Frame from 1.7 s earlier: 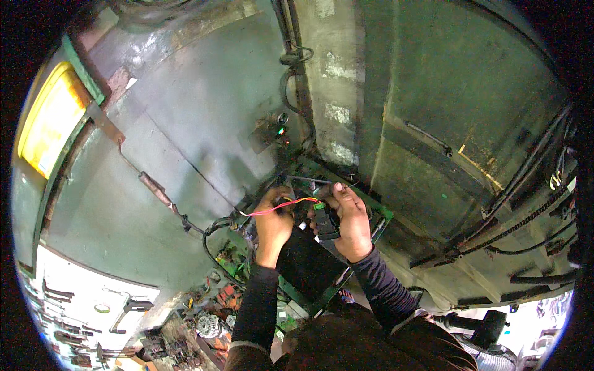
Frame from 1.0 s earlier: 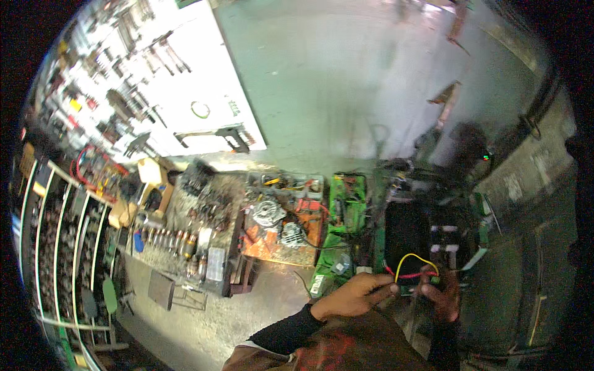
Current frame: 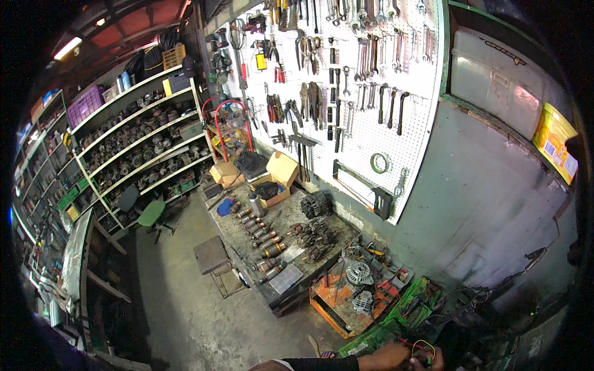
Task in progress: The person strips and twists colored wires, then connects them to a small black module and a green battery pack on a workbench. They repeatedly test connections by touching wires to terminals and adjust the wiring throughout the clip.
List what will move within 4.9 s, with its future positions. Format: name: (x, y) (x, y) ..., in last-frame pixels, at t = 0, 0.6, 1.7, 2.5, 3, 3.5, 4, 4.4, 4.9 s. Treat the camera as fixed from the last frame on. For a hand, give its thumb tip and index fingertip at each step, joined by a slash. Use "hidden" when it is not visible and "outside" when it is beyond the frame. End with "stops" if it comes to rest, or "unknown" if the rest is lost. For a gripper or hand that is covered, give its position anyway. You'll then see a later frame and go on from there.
small black module with red and yellow wires: (422, 361) (441, 362) (211, 298) (159, 207) (158, 189) (182, 168) (189, 170) (193, 172) (199, 175)
left hand: (406, 366)/(397, 363) outside (54, 274)/(63, 287) (128, 212)/(130, 212) (155, 184)/(160, 187) (180, 168)/(181, 171) (229, 135)/(234, 136) (267, 114)/(276, 109) (268, 115)/(271, 113)
right hand: (413, 359)/(421, 352) (436, 356)/(443, 353) (205, 295)/(208, 287) (155, 210)/(158, 206) (153, 189)/(158, 187) (181, 164)/(186, 167) (193, 167)/(195, 168) (191, 172)/(193, 173) (200, 172)/(203, 172)

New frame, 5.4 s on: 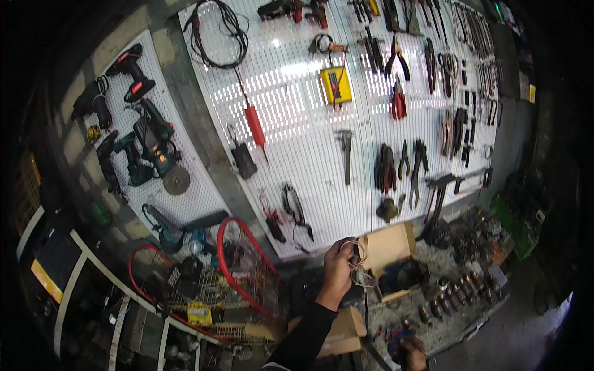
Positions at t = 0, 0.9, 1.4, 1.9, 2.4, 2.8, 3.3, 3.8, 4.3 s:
small black module with red and yellow wires: (399, 352) outside hidden hidden hidden hidden hidden hidden (573, 252)
test light probe with wire and clip: (362, 278) outside outside hidden hidden hidden hidden (567, 279) (565, 259)
left hand: (348, 244)/(354, 241) outside outside unknown
right hand: (402, 339)/(399, 339) outside unknown

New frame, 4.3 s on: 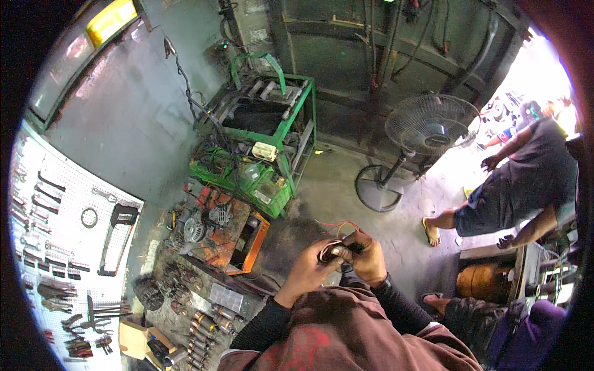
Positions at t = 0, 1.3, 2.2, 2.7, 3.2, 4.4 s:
small black module with red and yellow wires: (353, 244) (306, 170) (315, 174) (337, 216) (351, 200) (299, 206)
test light probe with wire and clip: (334, 250) (285, 185) (290, 160) (318, 168) (350, 204) (295, 213)
left hand: (342, 258)/(341, 243) (264, 191)/(263, 190) (216, 192)/(228, 183) unknown
right hand: (335, 253)/(343, 248) (300, 181)/(295, 177) (304, 163)/(298, 163) (333, 209)/(331, 208) (347, 186)/(347, 191) (294, 201)/(298, 207)

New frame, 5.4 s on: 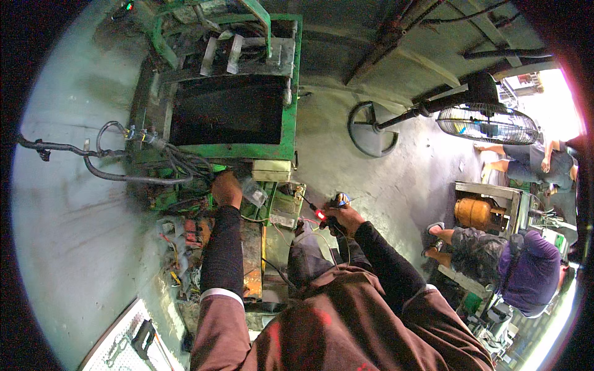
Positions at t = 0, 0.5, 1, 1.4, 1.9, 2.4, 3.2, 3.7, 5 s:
small black module with red and yellow wires: (334, 220) (362, 237) (362, 229) (369, 229) (370, 223) (357, 249) (350, 255) (313, 253) (319, 245)
test light probe with wire and clip: (319, 214) (351, 227) (350, 217) (362, 216) (362, 213) (346, 241) (340, 245) (299, 250) (285, 257)
left hand: (232, 177)/(230, 175) (241, 205)/(244, 211) (266, 246)/(258, 249) (282, 240)/(280, 240) (289, 221)/(285, 218) (239, 203)/(240, 200) (224, 188)/(225, 188) (244, 224)/(246, 224) (288, 250)/(280, 238)
right hand: (325, 210)/(323, 216) (355, 226)/(350, 230) (361, 223)/(354, 224) (366, 224)/(361, 224) (369, 217)/(364, 219) (357, 242)/(349, 241) (350, 247)/(340, 245) (304, 264)/(300, 247) (322, 229)/(307, 220)

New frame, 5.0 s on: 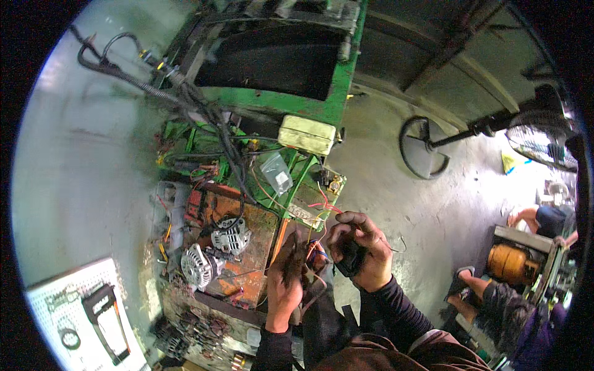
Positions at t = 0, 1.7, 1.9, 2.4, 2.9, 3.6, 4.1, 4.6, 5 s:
small black module with red and yellow wires: (350, 257) (298, 247) (284, 233) (268, 218) (265, 219) (292, 224) (284, 203) (305, 227) (295, 200)
test light probe with wire and clip: (296, 262) (301, 265) (288, 263) (270, 253) (267, 246) (313, 258) (289, 244) (296, 258) (284, 234)
left hand: (302, 255)/(296, 235) (277, 248)/(280, 240) (268, 237)/(269, 230) (258, 227)/(264, 221) (276, 228)/(272, 221) (279, 247)/(286, 234) (283, 220)/(286, 211) (290, 244)/(298, 235) (279, 222)/(291, 212)
right hand: (361, 233)/(341, 217) (308, 235)/(288, 219) (335, 215)/(326, 208) (329, 190)/(314, 183) (279, 213)/(268, 196) (297, 204)/(291, 199) (325, 197)/(314, 184) (283, 186)/(275, 173) (272, 176)/(270, 164)

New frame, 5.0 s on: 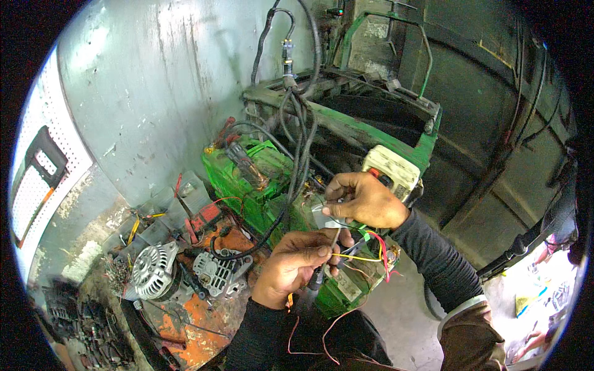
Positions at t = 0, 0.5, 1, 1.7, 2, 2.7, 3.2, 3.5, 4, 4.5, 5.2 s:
small black module with red and yellow wires: (347, 243) (343, 233) (328, 250) (327, 244) (327, 247) (314, 247) (315, 233) (312, 229) (314, 227) (319, 221) (324, 222)
test light probe with wire and clip: (317, 276) (297, 268) (291, 273) (294, 270) (297, 273) (298, 274) (295, 277) (294, 278) (288, 268) (292, 265) (298, 264)
left hand: (324, 250)/(340, 251) (324, 231)/(341, 228) (314, 232)/(327, 235) (314, 234)/(321, 243) (316, 238)/(325, 244) (316, 227)/(323, 227) (315, 223)/(321, 224) (312, 220)/(318, 222) (305, 209)/(312, 207) (306, 202)/(313, 200) (315, 206)/(320, 204)
right hand: (329, 210)/(330, 200) (324, 202)/(330, 197) (333, 196)/(337, 192) (333, 204)/(332, 197) (333, 202)/(332, 193) (329, 189)/(330, 185) (325, 179)/(328, 174) (326, 180)/(328, 177) (371, 234)/(374, 223) (364, 237)/(366, 235) (374, 238)/(373, 228)

